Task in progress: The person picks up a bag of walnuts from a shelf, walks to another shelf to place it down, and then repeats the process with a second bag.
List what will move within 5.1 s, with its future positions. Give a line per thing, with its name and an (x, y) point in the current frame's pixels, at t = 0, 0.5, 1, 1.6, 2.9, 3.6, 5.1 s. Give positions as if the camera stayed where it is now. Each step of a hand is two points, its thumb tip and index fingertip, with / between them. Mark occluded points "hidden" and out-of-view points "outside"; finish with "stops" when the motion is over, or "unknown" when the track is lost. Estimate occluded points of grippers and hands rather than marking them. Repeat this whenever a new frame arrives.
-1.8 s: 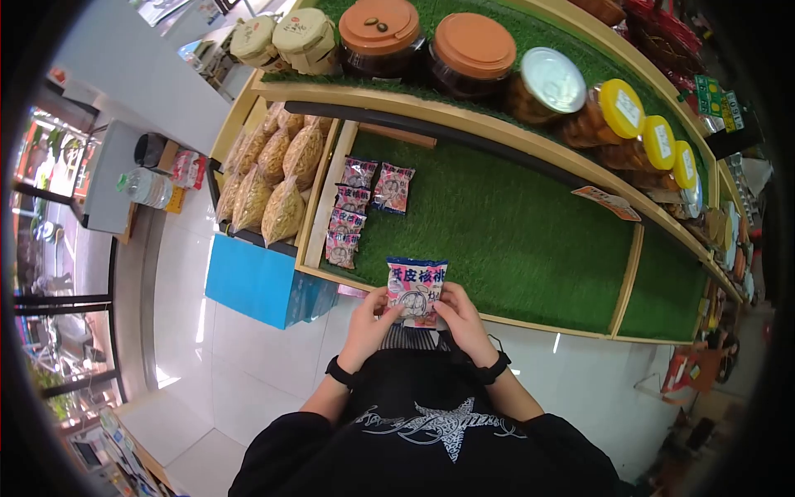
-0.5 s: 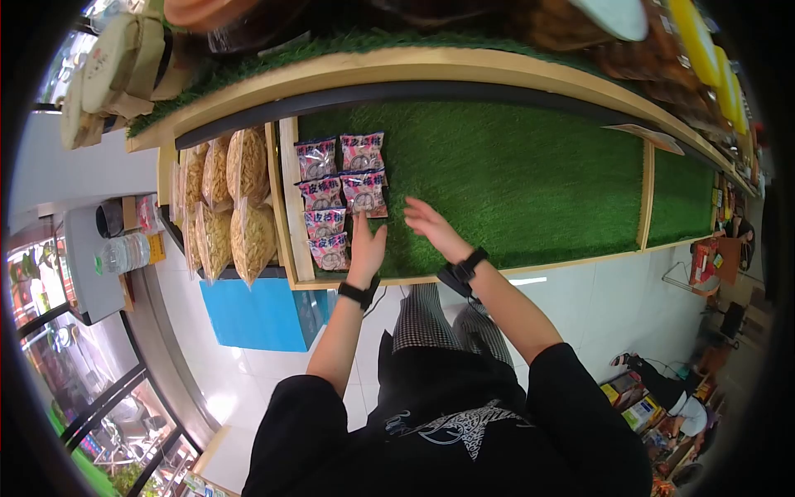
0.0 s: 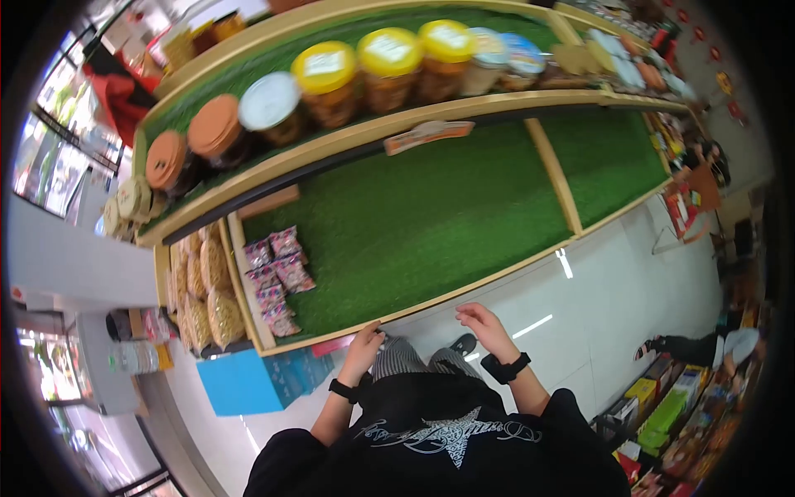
left hand: (382, 335)/(378, 322) (561, 332)/(563, 320) (611, 341)/(612, 335) (645, 256)/(646, 251) (686, 245)/(685, 243) (700, 207)/(699, 205) (707, 195)/(705, 194)
right hand: (463, 319)/(458, 310) (613, 358)/(611, 350) (618, 386)/(616, 380) (664, 305)/(661, 301) (693, 270)/(691, 268) (705, 235)/(703, 234) (711, 210)/(709, 208)

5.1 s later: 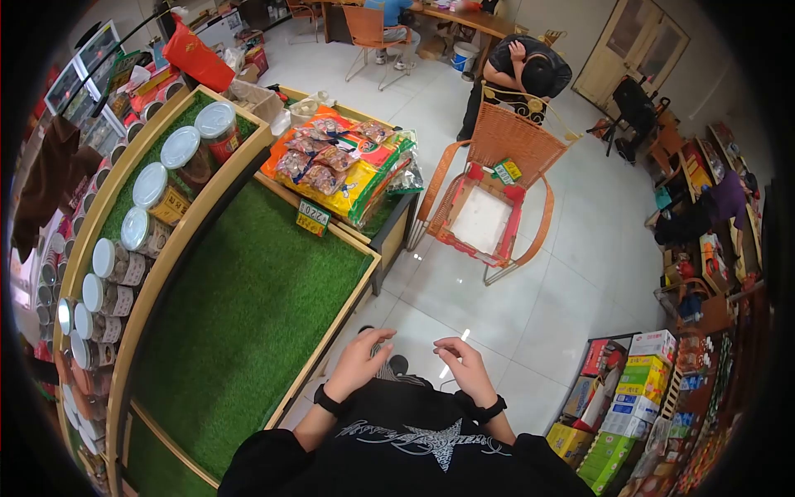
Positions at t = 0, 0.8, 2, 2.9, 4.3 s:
pink and blue walnut bag: (328, 125) (328, 125) (327, 115) (323, 130) (379, 458)
left hand: (390, 348)/(391, 335) (346, 219)/(346, 211) (336, 108)/(335, 113) (324, 145)/(311, 144) (405, 457)/(393, 457)
right hand: (441, 352)/(438, 344) (396, 227)/(395, 224) (335, 121)/(335, 119) (348, 132)/(339, 131) (381, 454)/(371, 455)

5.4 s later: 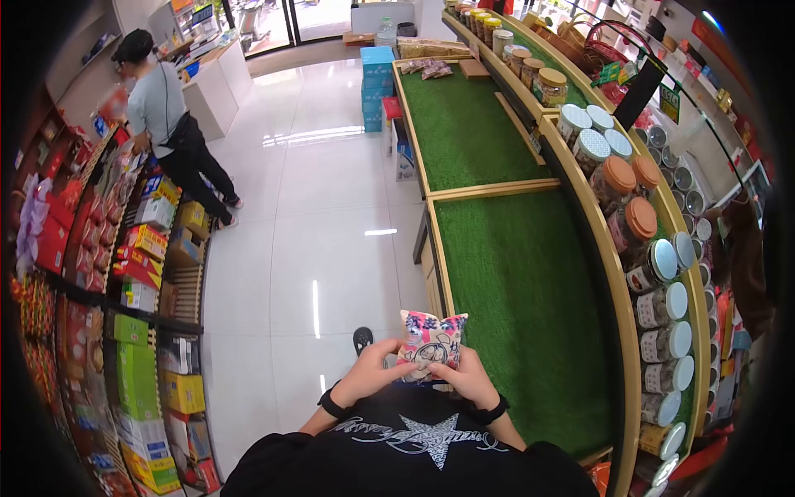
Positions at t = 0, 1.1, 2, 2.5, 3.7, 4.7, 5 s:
pink and blue walnut bag: (431, 345) (334, 197) (378, 115) (354, 81) (335, 57) (392, 44) (406, 41)
left hand: (415, 366)/(412, 349) (320, 207)/(322, 199) (370, 113)/(369, 113) (344, 80)/(346, 81) (332, 54)/(331, 56) (386, 38)/(387, 41) (395, 33)/(402, 34)
right hand: (429, 363)/(430, 354) (338, 206)/(343, 213) (385, 115)/(383, 117) (358, 77)/(357, 80) (343, 51)/(345, 55) (400, 39)/(406, 40) (408, 38)/(416, 41)

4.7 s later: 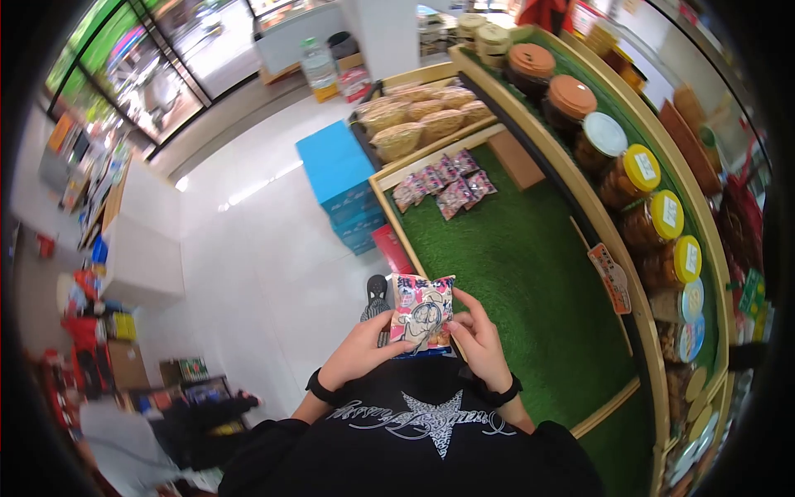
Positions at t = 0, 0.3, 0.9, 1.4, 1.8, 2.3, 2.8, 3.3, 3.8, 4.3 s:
pink and blue walnut bag: (421, 313) (441, 256) (424, 211) (440, 222) (445, 208) (442, 210) (442, 210) hidden hidden hidden
left hand: (412, 345)/(406, 319) (415, 273)/(425, 241) (408, 203)/(416, 192) (435, 217)/(438, 209) (441, 208)/(438, 201) (416, 231)/(420, 218) (463, 370)/(466, 368) outside outside outside
right hand: (449, 326)/(456, 293) (454, 267)/(467, 251) (422, 217)/(441, 217) (431, 231)/(445, 232) (441, 217)/(451, 226) (448, 290)/(445, 289) (453, 460)/(457, 452) outside outside outside

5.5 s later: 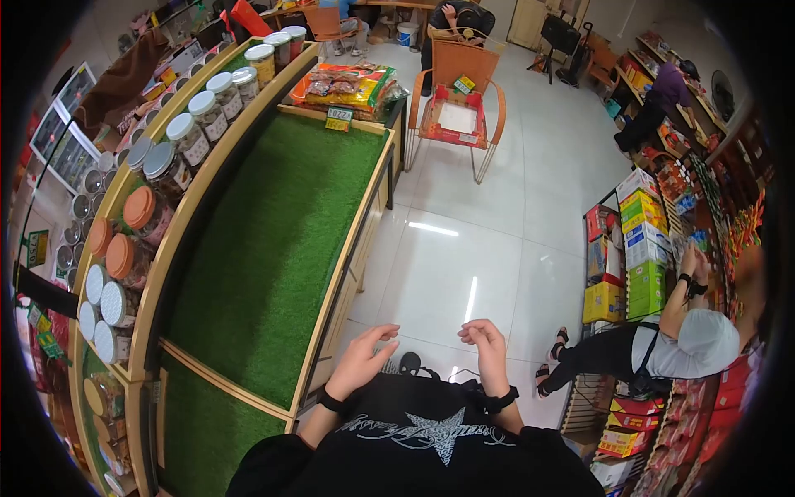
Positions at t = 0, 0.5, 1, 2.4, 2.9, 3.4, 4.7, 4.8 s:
pink and blue walnut bag: hidden hidden hidden (329, 69) (329, 69) (329, 69) (333, 61) (344, 57)
left hand: (394, 343)/(395, 327) (399, 243)/(399, 232) (378, 176)/(379, 171) (441, 96)/(437, 96) (398, 70)/(395, 69) (366, 74)/(359, 77) (341, 58)/(334, 62) (348, 54)/(340, 56)
right hand: (472, 329)/(465, 327) (467, 240)/(461, 239) (436, 176)/(431, 175) (473, 94)/(469, 95) (429, 64)/(426, 65) (391, 64)/(389, 66) (349, 64)/(345, 72) (352, 62)/(349, 68)

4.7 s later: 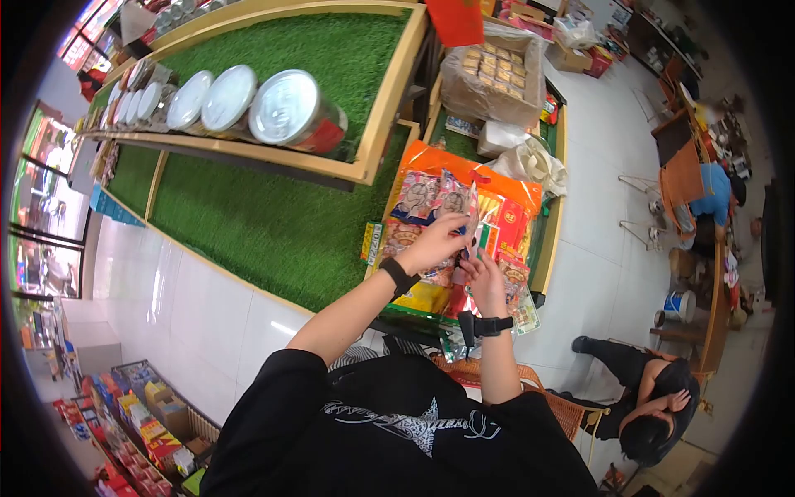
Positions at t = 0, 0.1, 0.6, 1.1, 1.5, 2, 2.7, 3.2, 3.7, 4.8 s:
pink and blue walnut bag: (472, 220) (460, 248) (276, 347) (195, 415) (187, 418) (145, 371) (133, 327) (108, 326) (104, 321) (91, 250)
left hand: (465, 238)/(467, 221) (451, 259)/(458, 238) (261, 363)/(273, 353) (191, 412)/(202, 408) (184, 416)/(192, 411) (143, 370)/(151, 365) (135, 331)/(142, 326) (109, 329)/(116, 328) (109, 329)/(113, 326) (93, 258)/(99, 257)
right hand: (485, 256)/(475, 247) (476, 264)/(463, 258) (301, 355)/(297, 346) (208, 415)/(208, 405) (192, 413)/(194, 403) (145, 367)/(150, 361) (132, 320)/(140, 320) (107, 321)/(110, 319) (104, 320)/(109, 319) (92, 254)/(95, 254)

